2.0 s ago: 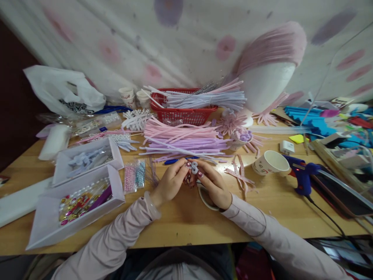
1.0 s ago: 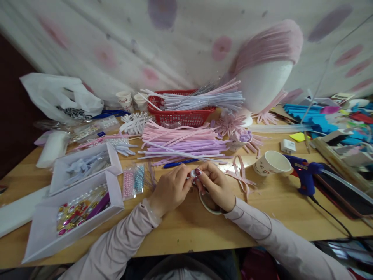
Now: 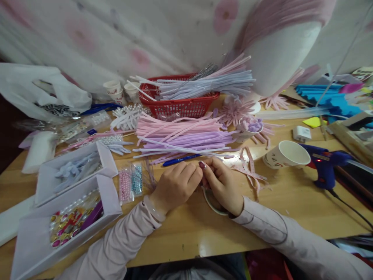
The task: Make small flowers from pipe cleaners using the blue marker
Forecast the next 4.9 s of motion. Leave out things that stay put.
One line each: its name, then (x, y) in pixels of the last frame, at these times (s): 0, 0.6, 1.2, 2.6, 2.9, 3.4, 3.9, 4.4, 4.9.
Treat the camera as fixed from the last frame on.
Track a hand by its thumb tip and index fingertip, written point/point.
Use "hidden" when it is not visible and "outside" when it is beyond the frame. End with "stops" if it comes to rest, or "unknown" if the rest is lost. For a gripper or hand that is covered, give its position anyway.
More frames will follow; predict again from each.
left hand: (198, 174)/(200, 173) (197, 165)/(196, 174) (195, 166)/(193, 177) (192, 162)/(194, 173) (194, 171)/(195, 168) (195, 174)/(196, 168) (192, 173)/(194, 173) (194, 175)/(198, 171) (193, 179)/(199, 174)
right hand: (201, 164)/(203, 173) (203, 169)/(199, 168) (200, 170)/(199, 163) (199, 168)/(196, 166) (200, 167)/(200, 165) (198, 173)/(196, 167) (197, 177)/(195, 171) (198, 174)/(196, 169) (201, 172)/(198, 168)

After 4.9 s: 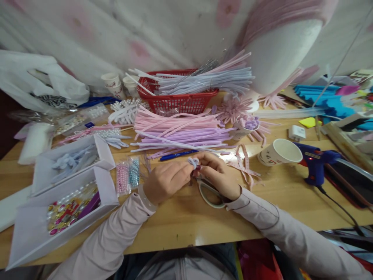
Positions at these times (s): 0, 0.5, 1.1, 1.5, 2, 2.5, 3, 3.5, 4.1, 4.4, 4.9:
small light blue pipe cleaner flower: (194, 163) (196, 164) hidden hidden hidden (200, 166) (199, 166) (193, 164) (194, 174) (191, 174) (190, 167)
left hand: (189, 173)/(195, 168) (192, 174)/(198, 170) (197, 171)/(193, 175) (193, 173)/(190, 178) (195, 175)/(193, 183) (199, 170)/(196, 184) (198, 167)/(195, 181) (191, 161)/(190, 174) (195, 169)/(192, 171) (194, 170)/(193, 172) (190, 159)/(188, 163)
right hand: (197, 166)/(194, 163) (198, 159)/(196, 169) (198, 162)/(200, 169) (198, 167)/(198, 172) (199, 166)/(198, 171) (205, 162)/(202, 167) (202, 164)/(200, 169) (199, 168)/(193, 161) (197, 171)/(194, 161) (196, 173)/(194, 165) (197, 170)/(192, 161)

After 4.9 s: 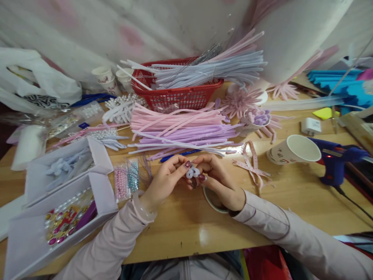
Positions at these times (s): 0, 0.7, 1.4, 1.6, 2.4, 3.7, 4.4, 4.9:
small light blue pipe cleaner flower: (193, 172) (192, 172) (194, 166) (195, 164) (193, 173) (198, 174) (194, 169) (195, 166)
left hand: (193, 163)/(190, 166) (193, 164)/(192, 167) (187, 158)/(187, 164) (200, 169)/(196, 172) (197, 179)/(197, 179) (201, 178)/(199, 181) (193, 176)/(198, 172) (195, 174)/(198, 175)
right hand: (201, 175)/(195, 165) (201, 173)/(196, 165) (198, 169)/(200, 180) (200, 170)/(204, 179) (197, 175)/(208, 185) (201, 168)/(208, 187) (200, 176)/(197, 170) (204, 169)/(194, 169)

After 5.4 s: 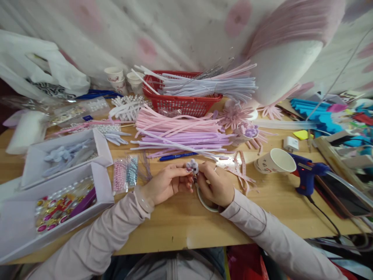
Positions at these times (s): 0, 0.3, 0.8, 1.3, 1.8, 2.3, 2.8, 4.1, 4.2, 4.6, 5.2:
small light blue pipe cleaner flower: (193, 166) (194, 167) (193, 170) (192, 172) (197, 166) (192, 179) (194, 190) (191, 162) (192, 164) (194, 166) (195, 169)
left hand: (193, 172)/(195, 172) (195, 173)/(196, 173) (193, 176)/(195, 175) (195, 171)/(192, 170) (194, 167)/(192, 171) (195, 182)/(191, 178) (197, 194)/(192, 187) (193, 165)/(190, 165) (192, 164)/(190, 166) (195, 167)/(196, 172) (187, 174)/(194, 169)
right hand: (200, 174)/(194, 173) (201, 173)/(198, 175) (198, 172)/(197, 179) (195, 176)/(197, 184) (202, 175)/(200, 179) (197, 183)/(199, 190) (197, 186)/(200, 191) (196, 166)/(196, 164) (196, 167)/(196, 166) (198, 166)/(195, 163) (198, 169)/(195, 167)

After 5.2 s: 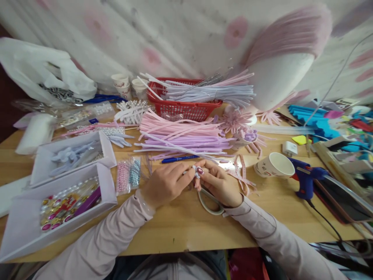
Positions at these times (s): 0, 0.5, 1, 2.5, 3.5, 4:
small light blue pipe cleaner flower: (196, 171) (196, 173) (195, 168) (199, 180) (196, 173) (199, 176)
left hand: (188, 176)/(196, 171) (187, 173)/(193, 173) (192, 171)/(195, 174) (201, 178)/(200, 189) (195, 169)/(193, 179) (197, 170)/(196, 183)
right hand: (200, 171)/(197, 169) (198, 175)/(196, 170) (200, 176)/(195, 169) (204, 169)/(205, 186) (201, 169)/(204, 184) (205, 170)/(207, 186)

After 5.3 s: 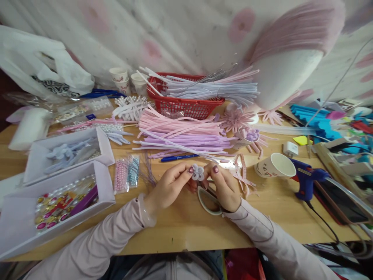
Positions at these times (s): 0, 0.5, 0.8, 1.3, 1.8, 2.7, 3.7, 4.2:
left hand: (196, 169)/(198, 179) (198, 170)/(197, 178) (198, 171)/(197, 181) (194, 166)/(196, 175) (199, 175)/(195, 171) (201, 176)/(197, 174) (197, 172)/(193, 176) (196, 170)/(197, 172)
right hand: (214, 167)/(208, 186) (202, 171)/(203, 187) (201, 172)/(203, 187) (201, 173)/(199, 172) (205, 174)/(198, 170) (205, 174)/(202, 175) (204, 176)/(195, 177) (202, 172)/(200, 178)

